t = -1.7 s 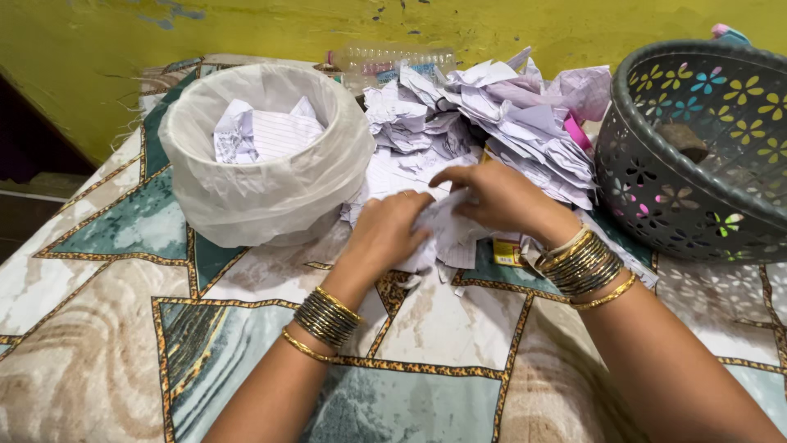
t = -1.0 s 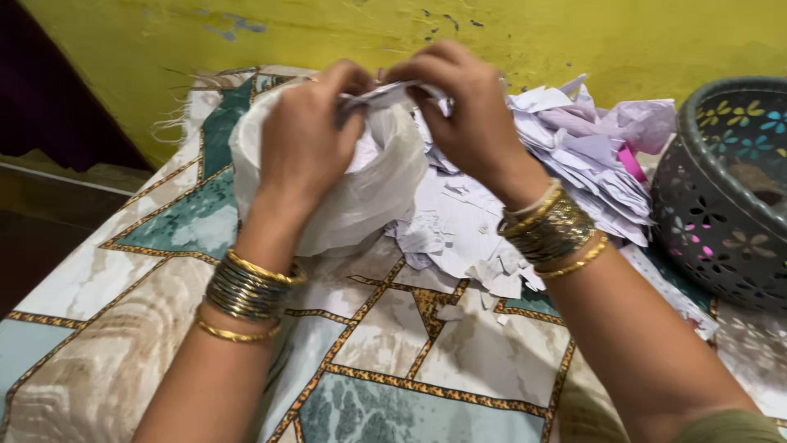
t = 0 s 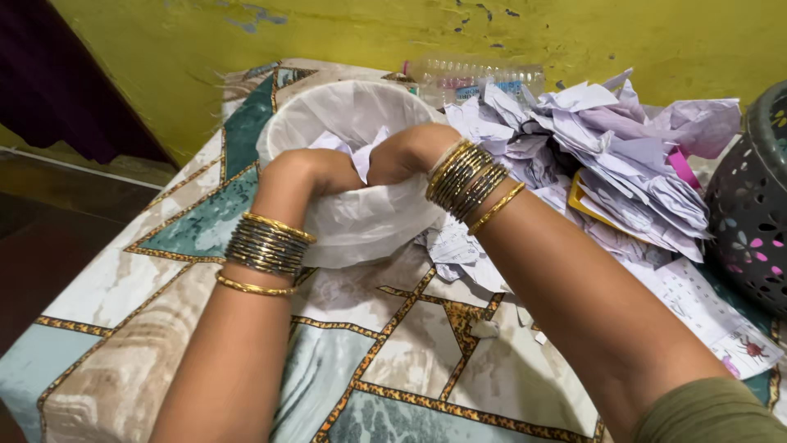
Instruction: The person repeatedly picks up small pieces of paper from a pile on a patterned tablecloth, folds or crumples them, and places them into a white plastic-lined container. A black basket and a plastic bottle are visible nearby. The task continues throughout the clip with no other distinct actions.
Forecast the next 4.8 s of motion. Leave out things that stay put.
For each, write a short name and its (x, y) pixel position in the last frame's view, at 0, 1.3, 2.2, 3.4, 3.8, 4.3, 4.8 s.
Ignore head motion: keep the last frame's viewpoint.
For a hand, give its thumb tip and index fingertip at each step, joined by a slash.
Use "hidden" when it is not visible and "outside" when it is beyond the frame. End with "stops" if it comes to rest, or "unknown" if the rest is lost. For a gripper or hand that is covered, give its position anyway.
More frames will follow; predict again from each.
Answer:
stack of torn white paper: (358, 156) (387, 162) (387, 162) hidden hidden hidden hidden
stack of torn lined paper: (462, 252) (495, 241) (522, 115) (360, 142) (351, 153) (372, 156) (372, 156)
left hand: (363, 197)/(353, 188) (455, 269)/(469, 228) (435, 129)/(438, 105) (356, 170)/(347, 170) (354, 202)/(344, 184) (342, 116)/(340, 108) (479, 179)/(495, 163)
right hand: (381, 200)/(390, 194) (495, 274)/(474, 215) (532, 115)/(530, 91) (366, 175)/(379, 173) (367, 198)/(371, 191) (405, 149)/(383, 132) (500, 201)/(496, 164)

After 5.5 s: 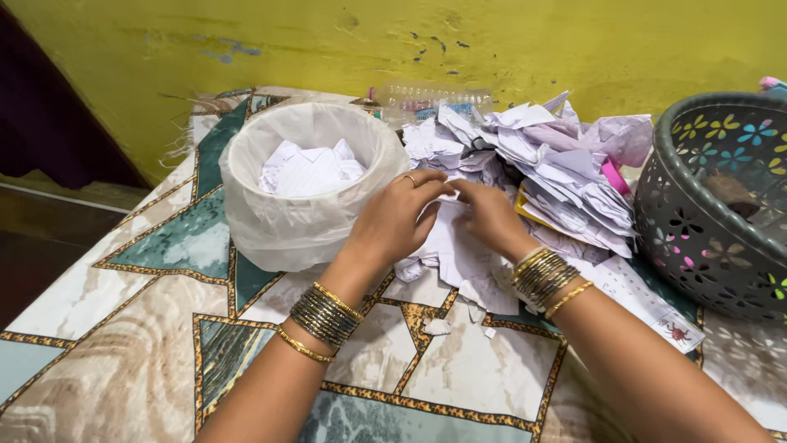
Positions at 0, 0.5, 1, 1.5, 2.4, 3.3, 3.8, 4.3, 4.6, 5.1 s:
bunch of lined paper pieces: (445, 219) (410, 134) (325, 165) (312, 167) (322, 174) stops
small wad of white paper scraps: hidden hidden hidden hidden (485, 256) (524, 231) (518, 225) (485, 223) (481, 209) (407, 131)
small lavender paper scraps: hidden hidden hidden hidden hidden (406, 251) (406, 251) (399, 244) (411, 239) (341, 132)
left hand: (435, 208)/(448, 186) (396, 151)/(404, 115) (291, 169)/(300, 167) (329, 178)/(295, 206) (440, 273)/(448, 254) (474, 286)/(484, 281) (470, 313)/(479, 311) (409, 279)/(404, 277) (403, 260)/(404, 257) (303, 147)/(305, 130)
right hand: (456, 221)/(446, 186) (435, 130)/(421, 123) (361, 158)/(346, 155) (346, 175)/(374, 187) (481, 268)/(466, 246) (527, 238)/(522, 214) (512, 236)/(508, 225) (481, 235)/(477, 226) (479, 224)/(475, 211) (429, 146)/(426, 128)

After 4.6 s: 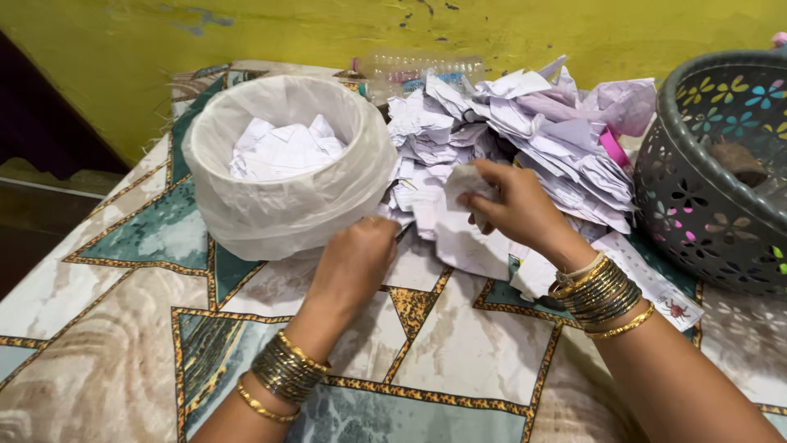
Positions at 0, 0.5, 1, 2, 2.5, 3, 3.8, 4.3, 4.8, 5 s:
small wad of white paper scraps: (466, 185) (382, 101) (313, 156) (264, 166) (264, 166) (264, 166) hidden hidden hidden hidden
small lavender paper scraps: (393, 219) (308, 103) (285, 147) (290, 138) (290, 138) (290, 138) hidden hidden hidden hidden
handwritten paper sheets: (471, 244) (471, 244) (471, 244) (471, 244) (458, 233) (462, 187) (275, 133) (288, 147) stops
left hand: (386, 241)/(387, 238) (266, 121)/(266, 102) (273, 168)/(279, 158) (364, 158)/(372, 143) (453, 261)/(426, 224) (431, 197)/(440, 171) (256, 165)/(247, 122) (281, 155)/(263, 177) (301, 131)/(281, 113) (384, 151)/(378, 132)
right hand: (465, 201)/(460, 187) (408, 117)/(404, 96) (332, 142)/(308, 147) (415, 174)/(392, 143) (489, 266)/(480, 205) (479, 201)/(481, 147) (304, 149)/(305, 148) (300, 151)/(348, 171) (361, 183)/(331, 130) (421, 186)/(397, 136)

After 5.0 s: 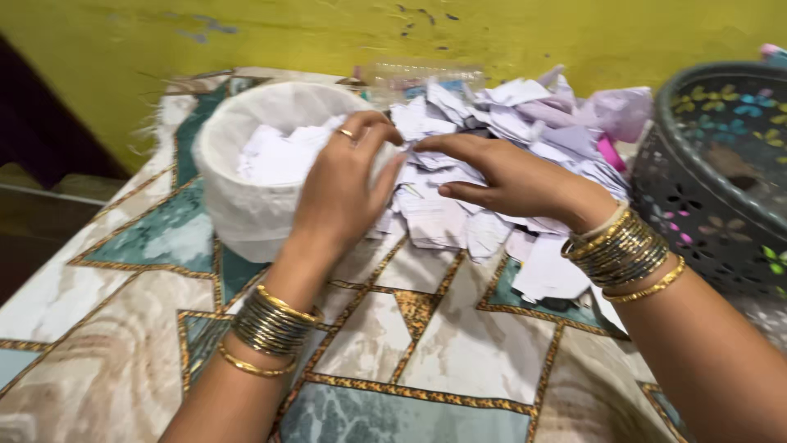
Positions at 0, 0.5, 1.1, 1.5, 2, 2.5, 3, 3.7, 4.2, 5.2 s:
torn white paper piece: (550, 271) (574, 266) (559, 246) (458, 156) (313, 141) (298, 148) (298, 148) (298, 148) (298, 148) hidden
yellow matchbox: hidden hidden (543, 280) (543, 280) (543, 280) (543, 280) (543, 280) (543, 276) (560, 231) (291, 154)
left hand: (402, 160)/(396, 142) (554, 264)/(565, 218) (536, 258)/(554, 221) (423, 183)/(448, 147) (320, 168)/(306, 138) (337, 173)/(325, 135) (472, 216)/(488, 180) (539, 291)/(528, 256) (561, 236)/(552, 223) (321, 156)/(292, 99)
right hand: (437, 194)/(413, 145) (607, 270)/(551, 219) (572, 243)/(562, 228) (475, 175)/(471, 155) (325, 177)/(313, 146) (348, 191)/(337, 149) (505, 229)/(487, 190) (576, 283)/(562, 256) (586, 220)/(588, 204) (345, 198)/(331, 145)

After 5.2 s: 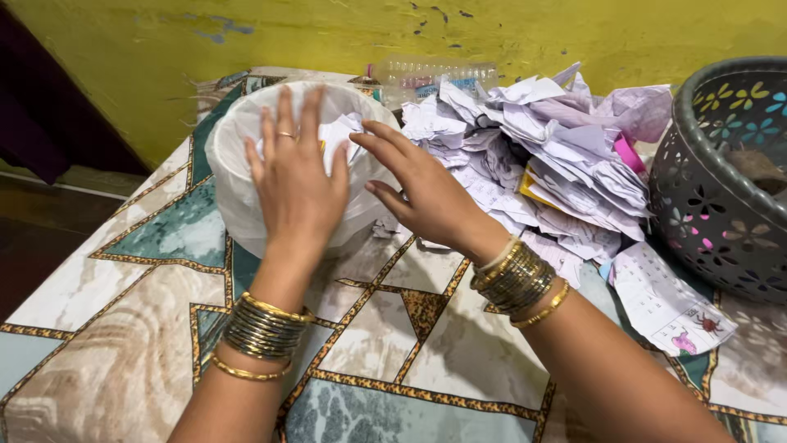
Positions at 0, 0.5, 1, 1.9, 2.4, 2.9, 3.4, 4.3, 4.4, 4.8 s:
printed paper with spider picture: (668, 302) (668, 302) (668, 302) (671, 286) (620, 259) (465, 124) (285, 134) (301, 158) (301, 157) (295, 181)
left hand: (343, 145)/(316, 87) (415, 165)/(416, 115) (554, 212)/(569, 170) (641, 284)/(631, 243) (593, 237)/(584, 184) (421, 133)/(434, 109) (255, 141)/(270, 124) (294, 197)/(283, 185) (298, 194)/(287, 185) (279, 168)/(285, 158)
right hand: (365, 188)/(353, 134) (433, 189)/(426, 130) (592, 223)/(576, 179) (651, 317)/(660, 241) (620, 231)/(620, 190) (478, 119)/(487, 112) (325, 121)/(313, 116) (338, 190)/(315, 195) (336, 192)/(315, 198) (293, 152)/(289, 151)

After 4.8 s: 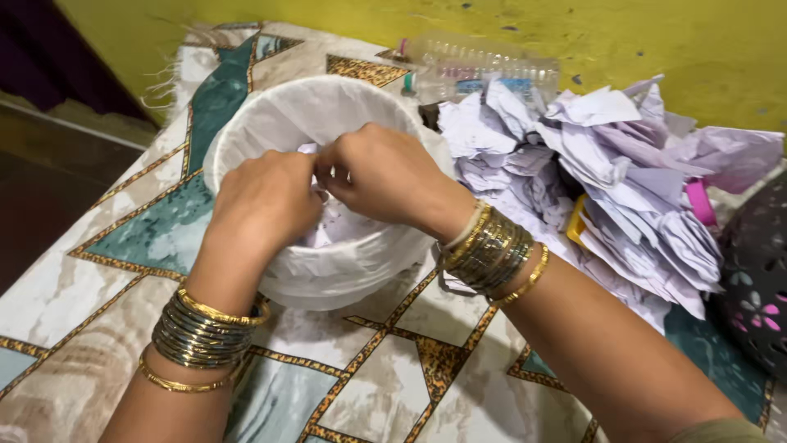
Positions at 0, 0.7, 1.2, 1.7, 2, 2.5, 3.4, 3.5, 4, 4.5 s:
folded pinkish lined paper pieces: hidden (501, 247) (512, 198) (320, 147) (319, 182) (327, 184) (333, 181) stops
small bunch of lavender paper pieces: hidden hidden hidden hidden hidden hidden (557, 242) (551, 240) (545, 226) (503, 123)
left hand: (311, 194)/(317, 180) (500, 253)/(497, 227) (487, 214)/(500, 189) (286, 149)/(296, 139) (296, 208)/(282, 196) (328, 210)/(298, 188) (548, 246)/(536, 242) (532, 243)/(535, 235) (518, 236)/(534, 212) (451, 144)/(467, 95)
right hand: (330, 183)/(325, 179) (519, 250)/(510, 231) (521, 201)/(516, 188) (358, 153)/(338, 141) (344, 217)/(323, 210) (336, 170)/(314, 163) (564, 252)/(552, 230) (560, 256)/(552, 225) (559, 240)/(548, 204) (540, 118)/(534, 99)

